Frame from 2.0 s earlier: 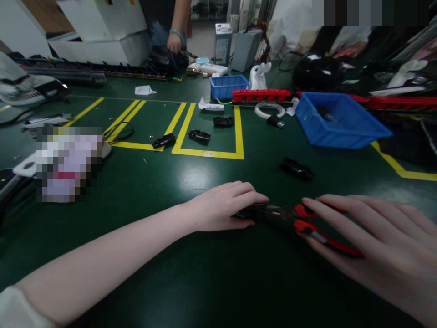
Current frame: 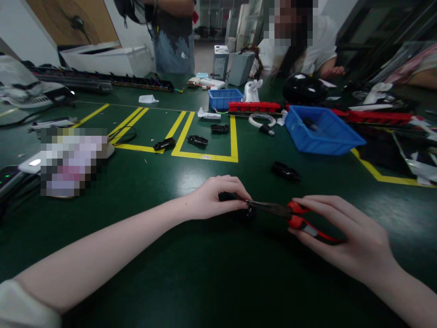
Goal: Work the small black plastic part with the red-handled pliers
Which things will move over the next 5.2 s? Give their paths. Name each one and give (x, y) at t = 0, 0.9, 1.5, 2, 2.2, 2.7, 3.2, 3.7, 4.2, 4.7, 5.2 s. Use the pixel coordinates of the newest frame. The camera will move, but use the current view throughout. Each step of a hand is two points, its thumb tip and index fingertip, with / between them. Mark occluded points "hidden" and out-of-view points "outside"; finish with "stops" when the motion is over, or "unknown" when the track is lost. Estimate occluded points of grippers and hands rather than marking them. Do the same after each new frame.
red-handled needle-nose pliers: (295, 215) (295, 213) (294, 212) (294, 212) (291, 213) (289, 214) (289, 213) (291, 214) (293, 215) (290, 215) (301, 201)
left hand: (248, 207)/(253, 204) (248, 219)/(251, 206) (247, 220)/(251, 205) (246, 220)/(249, 206) (245, 222)/(248, 206) (245, 222)/(247, 206) (245, 222)/(247, 207) (245, 222)/(248, 207) (248, 226)/(249, 207) stops
right hand: (299, 223)/(293, 203) (298, 222)/(292, 203) (298, 222)/(291, 203) (297, 224)/(289, 204) (294, 225)/(288, 204) (292, 226)/(286, 205) (293, 225)/(285, 204) (295, 225)/(288, 205) (297, 226)/(287, 206) (295, 226)/(285, 205) (309, 210)/(304, 185)

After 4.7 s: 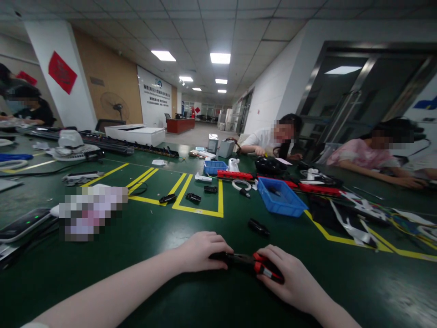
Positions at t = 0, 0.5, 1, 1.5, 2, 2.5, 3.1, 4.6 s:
red-handled needle-nose pliers: (257, 262) (264, 250) (262, 245) (262, 249) (246, 226) (245, 231) (245, 231) (239, 242)
small black plastic part: (220, 257) (222, 256) (220, 251) (218, 250) (214, 242) (217, 250) (216, 244) (217, 249)
left hand: (226, 270)/(232, 254) (228, 270)/(232, 254) (228, 265)/(231, 250) (227, 257)/(228, 252) (223, 246)/(223, 246) (224, 260)/(225, 248) (224, 252)/(224, 244) (226, 257)/(233, 238)
right hand: (261, 273)/(254, 254) (269, 258)/(263, 236) (266, 254)/(260, 234) (263, 257)/(254, 242) (237, 230)/(243, 232) (244, 228)/(244, 231) (247, 227)/(241, 230) (236, 235)/(240, 243)

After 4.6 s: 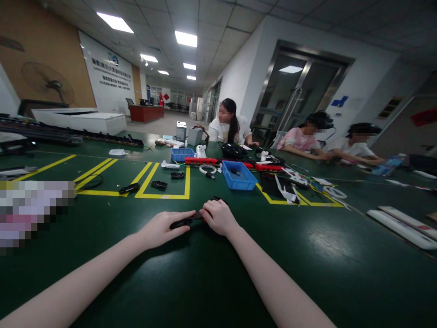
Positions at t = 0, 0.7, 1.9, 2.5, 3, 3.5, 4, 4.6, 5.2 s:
right hand: (200, 209)/(204, 215) (202, 207)/(205, 212) (200, 208)/(204, 215) (200, 208)/(204, 214) (195, 218)/(204, 213) (196, 216)/(204, 214) (199, 216)/(203, 213) stops

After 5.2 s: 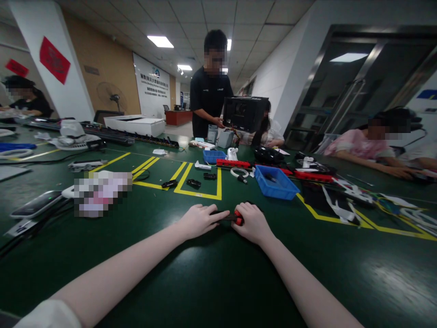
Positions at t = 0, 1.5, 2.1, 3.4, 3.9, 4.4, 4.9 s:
left hand: (217, 223)/(228, 211) (220, 227)/(227, 212) (220, 230)/(229, 215) (218, 225)/(221, 214) (214, 222)/(220, 216) (215, 225)/(216, 218) (217, 229)/(218, 211)

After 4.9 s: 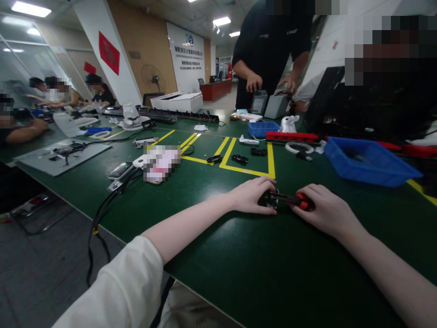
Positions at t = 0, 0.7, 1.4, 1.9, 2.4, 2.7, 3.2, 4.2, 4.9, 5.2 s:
left hand: (276, 213)/(278, 194) (279, 208)/(281, 199) (278, 211)/(278, 204) (277, 211)/(280, 202) stops
right hand: (293, 205)/(299, 200) (293, 203)/(301, 200) (292, 205)/(300, 201) (292, 207)/(300, 204) (289, 208)/(300, 206) (290, 207)/(301, 206) stops

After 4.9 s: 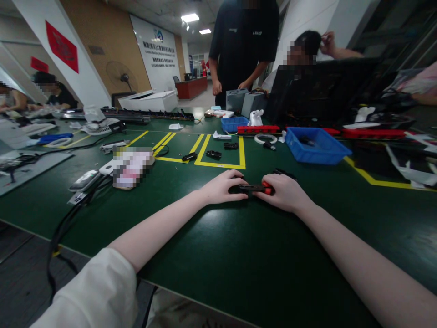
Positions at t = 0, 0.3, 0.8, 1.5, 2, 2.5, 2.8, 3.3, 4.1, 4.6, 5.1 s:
left hand: (246, 197)/(248, 188) (245, 199)/(248, 187) (247, 197)/(248, 189) (244, 199)/(249, 188) (245, 198)/(247, 187) (246, 196)/(246, 189) (246, 198)/(247, 189) (246, 198)/(247, 189) (246, 198)/(248, 171) (247, 196)/(242, 184) (248, 195)/(240, 186)

